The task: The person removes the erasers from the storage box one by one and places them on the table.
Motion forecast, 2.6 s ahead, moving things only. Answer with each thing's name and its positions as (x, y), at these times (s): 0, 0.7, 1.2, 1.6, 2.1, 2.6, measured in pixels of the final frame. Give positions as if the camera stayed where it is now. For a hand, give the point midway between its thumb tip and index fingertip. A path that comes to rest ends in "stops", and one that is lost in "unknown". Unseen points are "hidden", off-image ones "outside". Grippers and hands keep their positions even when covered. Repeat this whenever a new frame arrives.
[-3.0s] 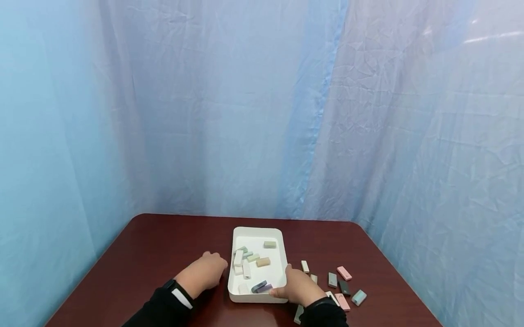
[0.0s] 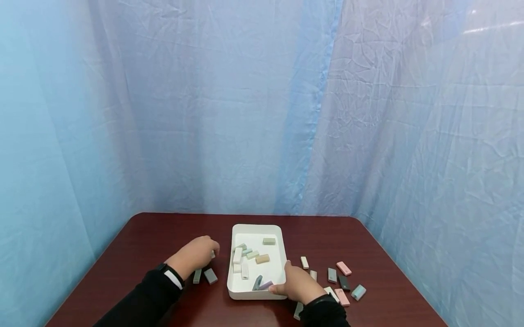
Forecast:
left hand: (216, 256) (211, 255) (212, 255) (220, 247) (258, 285) (261, 285)

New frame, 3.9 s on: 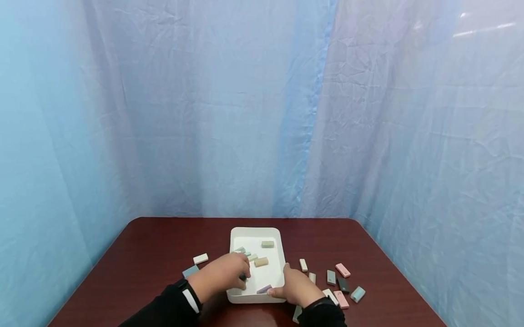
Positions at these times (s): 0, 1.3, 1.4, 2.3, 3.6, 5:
dark blue eraser: (243, 278) hidden hidden hidden (184, 272) (184, 272)
blue eraser: (191, 272) (194, 271) (200, 270) stops
left hand: (248, 282) (188, 266) (192, 268) (197, 267) (248, 271) (245, 284)

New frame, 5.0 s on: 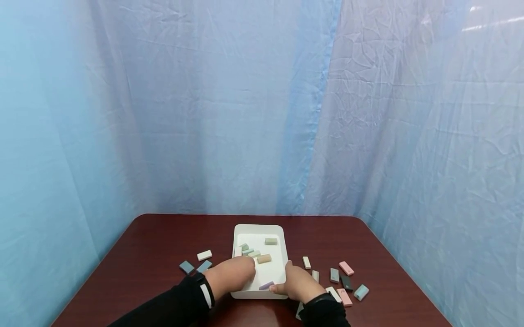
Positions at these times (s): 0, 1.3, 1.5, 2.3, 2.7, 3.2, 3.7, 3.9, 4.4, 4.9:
left hand: (248, 281) (197, 255) (198, 256) (209, 247) (252, 268) (250, 265) (246, 270) (247, 269) (250, 270) (250, 279)

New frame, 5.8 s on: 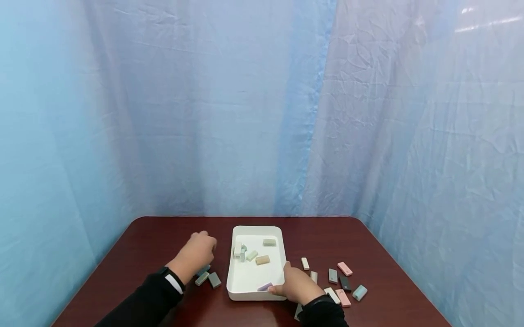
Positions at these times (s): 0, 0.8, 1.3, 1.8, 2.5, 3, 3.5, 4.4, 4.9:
left hand: (213, 254) (199, 252) (200, 252) (203, 253) (253, 260) (250, 267) unknown

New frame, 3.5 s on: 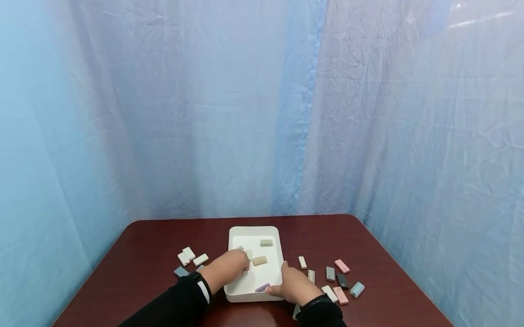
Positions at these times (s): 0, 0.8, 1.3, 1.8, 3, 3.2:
right hand: (277, 275) (277, 275) (277, 276) (277, 277) (275, 287) (275, 286)

